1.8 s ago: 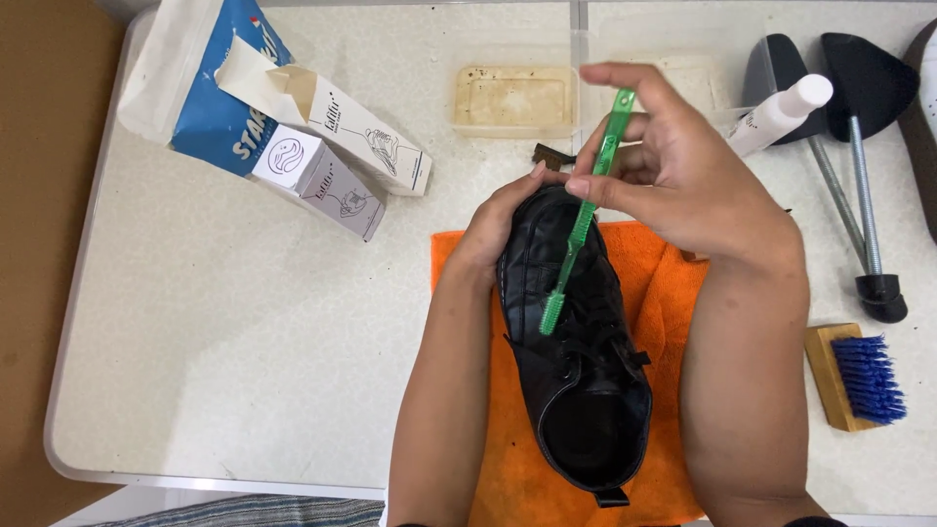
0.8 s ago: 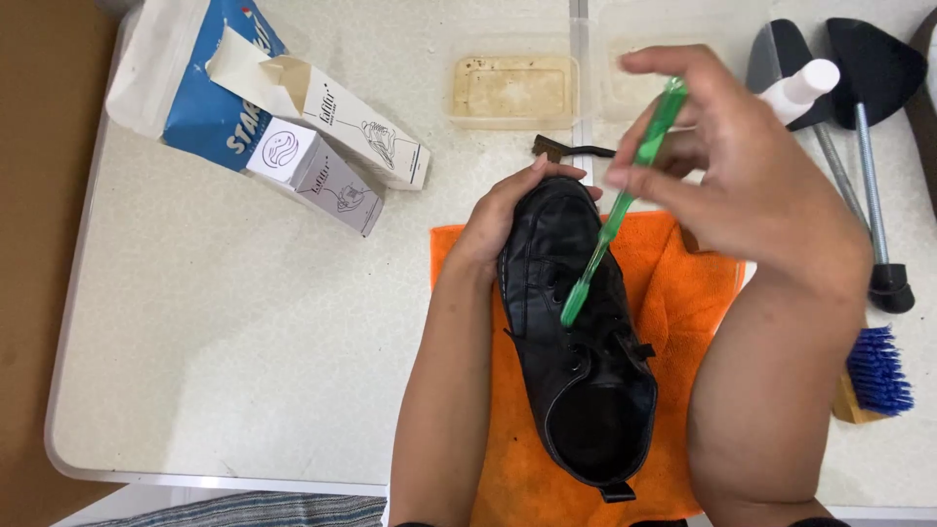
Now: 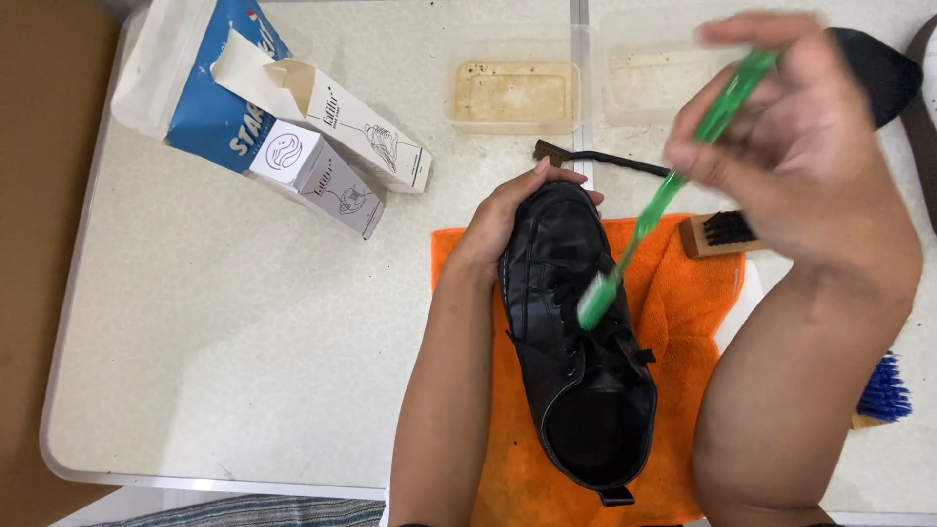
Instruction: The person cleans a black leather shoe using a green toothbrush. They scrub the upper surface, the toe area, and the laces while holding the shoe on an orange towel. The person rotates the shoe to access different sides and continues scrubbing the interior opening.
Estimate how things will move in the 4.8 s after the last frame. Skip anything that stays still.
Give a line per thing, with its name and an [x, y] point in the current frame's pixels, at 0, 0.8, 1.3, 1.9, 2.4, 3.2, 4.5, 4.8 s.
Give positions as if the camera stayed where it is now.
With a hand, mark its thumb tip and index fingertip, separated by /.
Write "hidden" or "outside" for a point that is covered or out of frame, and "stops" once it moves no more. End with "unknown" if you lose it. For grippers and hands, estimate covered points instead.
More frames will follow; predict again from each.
green toothbrush: [671, 187] [606, 244] [597, 172] [596, 174] [580, 225] [621, 184] [605, 204] [652, 185]
right hand: [667, 154]/[708, 37] [593, 211]/[566, 125] [589, 143]/[632, 23] [581, 152]/outside [560, 193]/[612, 19] [619, 154]/[656, 14] [598, 180]/[599, 70] [644, 154]/[698, 52]

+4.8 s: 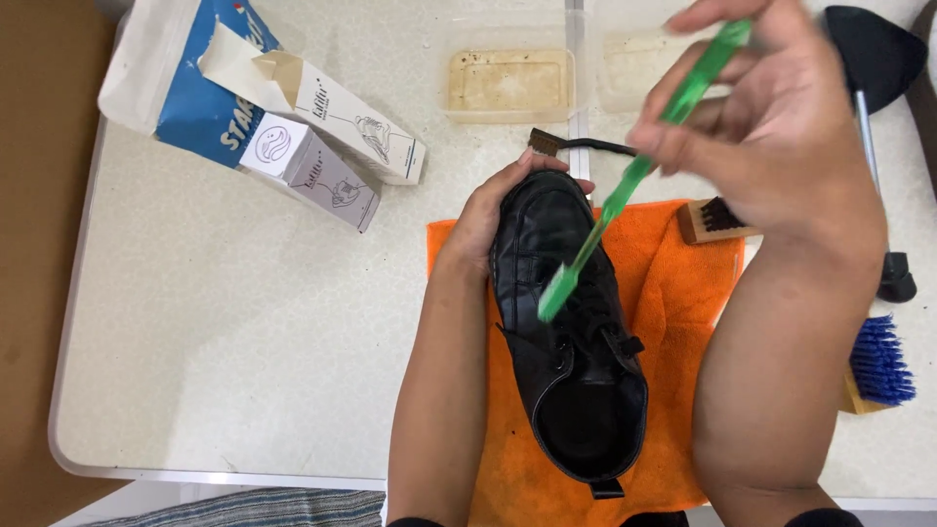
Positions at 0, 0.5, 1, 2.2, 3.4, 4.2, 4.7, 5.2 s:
green toothbrush: [638, 170] [593, 238] [550, 149] [617, 45] [697, 76] [592, 181] [613, 167] [645, 107]
right hand: [630, 139]/[681, 32] [578, 219]/[619, 209] [641, 124]/[613, 135] [651, 63]/[656, 56] [746, 24]/outside [589, 166]/[587, 120] [612, 156]/[614, 112] [658, 81]/[667, 66]

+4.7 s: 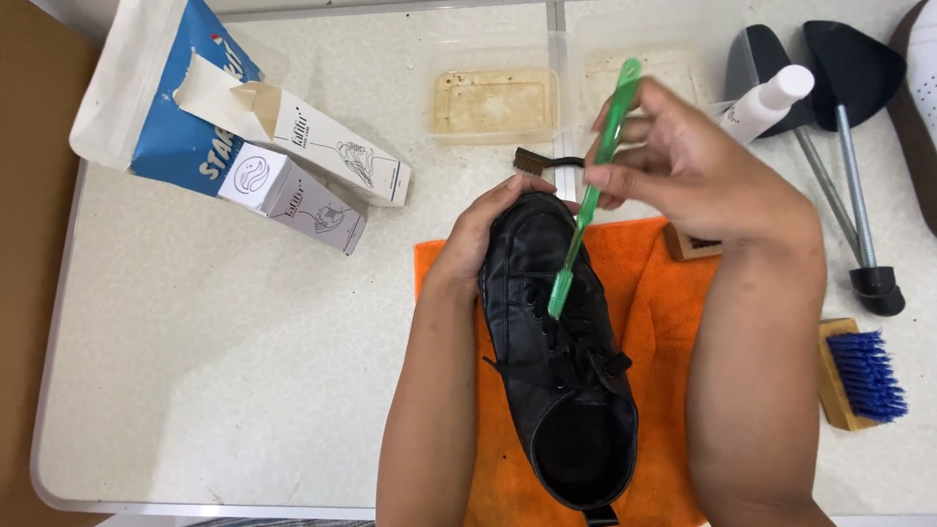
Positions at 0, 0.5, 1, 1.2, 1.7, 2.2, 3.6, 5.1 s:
green toothbrush: [593, 190] [624, 128] [635, 217] [633, 216] [617, 216] [623, 218] [635, 198] [611, 219]
right hand: [591, 180]/[592, 136] [636, 103]/[645, 88] [708, 179]/[653, 205] [705, 174]/[651, 215] [677, 172]/[638, 217] [682, 168]/[642, 212] [705, 164]/[649, 183] [615, 180]/[611, 223]

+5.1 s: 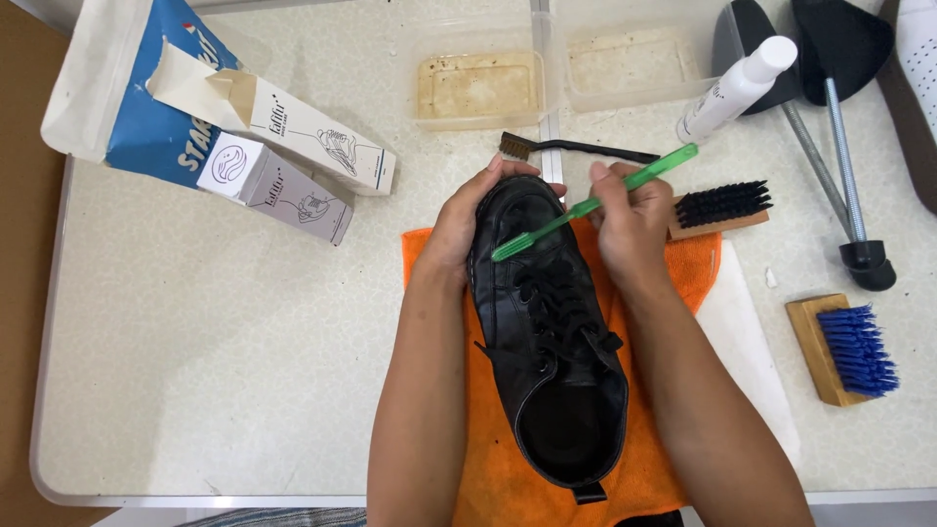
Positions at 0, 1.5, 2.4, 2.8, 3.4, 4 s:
green toothbrush: [594, 202] [601, 182] [602, 195] [597, 204] [599, 190] [617, 182]
black leather shoe: [549, 334] [550, 333] [549, 314] [550, 309] [546, 323] [556, 332]
right hand: [597, 162]/[595, 206] [617, 142]/[614, 188] [603, 156]/[610, 199] [594, 168]/[598, 208] [592, 151]/[602, 185] [632, 140]/[618, 194]

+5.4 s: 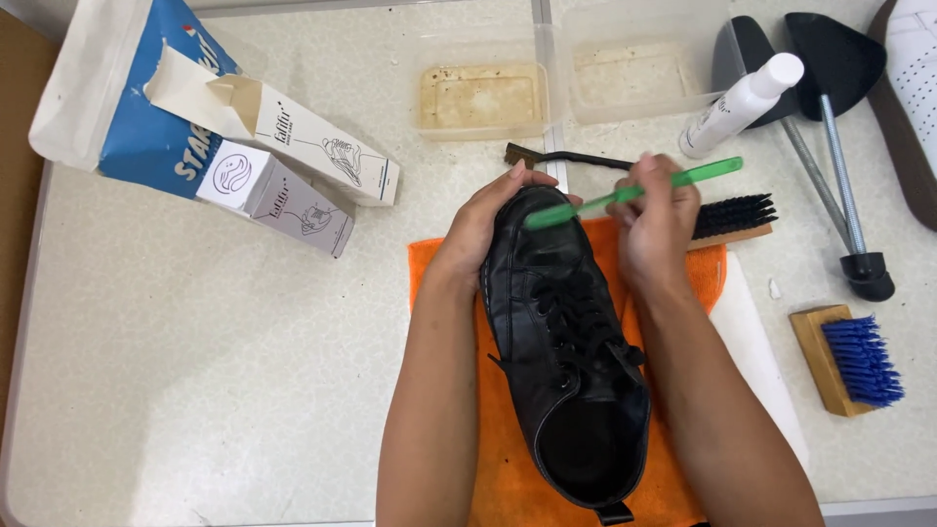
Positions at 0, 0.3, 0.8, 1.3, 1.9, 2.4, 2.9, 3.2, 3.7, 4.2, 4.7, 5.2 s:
green toothbrush: [632, 192] [629, 191] [607, 207] [612, 217] [626, 206] [609, 222] [610, 206] [627, 208] [642, 202] [612, 217] [601, 216] [632, 202]
right hand: [646, 155]/[639, 195] [652, 152]/[637, 205] [627, 166]/[614, 224] [609, 177]/[611, 234] [650, 168]/[615, 223] [629, 181]/[595, 245] [632, 168]/[621, 241] [645, 172]/[622, 231] [657, 171]/[643, 239] [621, 181]/[620, 250] [606, 184]/[610, 249] [647, 167]/[633, 236]

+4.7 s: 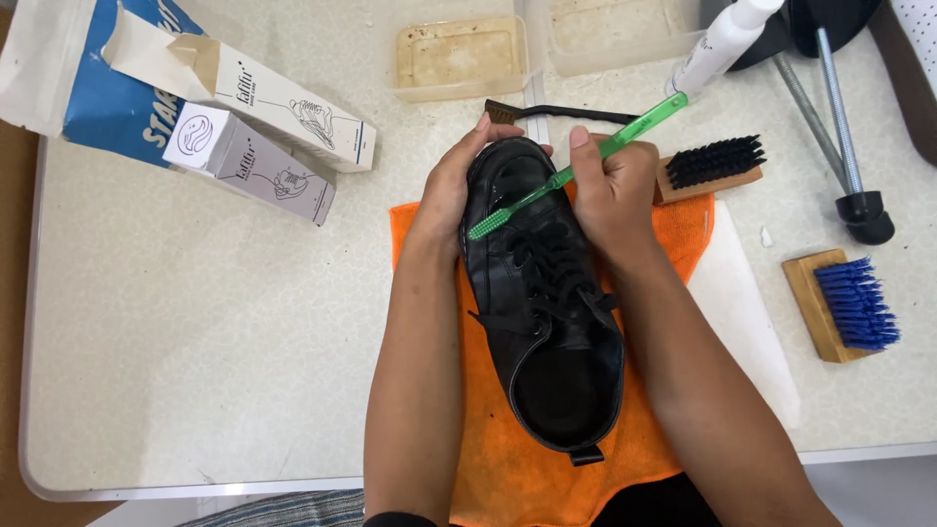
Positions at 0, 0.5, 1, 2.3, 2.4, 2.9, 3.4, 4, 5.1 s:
green toothbrush: [578, 167] [610, 150] [608, 150] [594, 156] [598, 156] [577, 165] [595, 159] [588, 160] [597, 153]
left hand: [492, 114]/[529, 124] [494, 116]/[529, 129] [496, 116]/[533, 128] [498, 115]/[542, 124] [499, 116]/[543, 125] [495, 118]/[538, 122] [497, 118]/[537, 119] [486, 122]/[488, 114] [463, 155]/[466, 138]
right hand: [580, 132]/[590, 201] [623, 111]/[613, 187] [618, 110]/[609, 187] [607, 118]/[599, 197] [605, 116]/[603, 201] [578, 128]/[593, 204] [600, 123]/[603, 202] [581, 127]/[592, 205] [596, 117]/[591, 187]

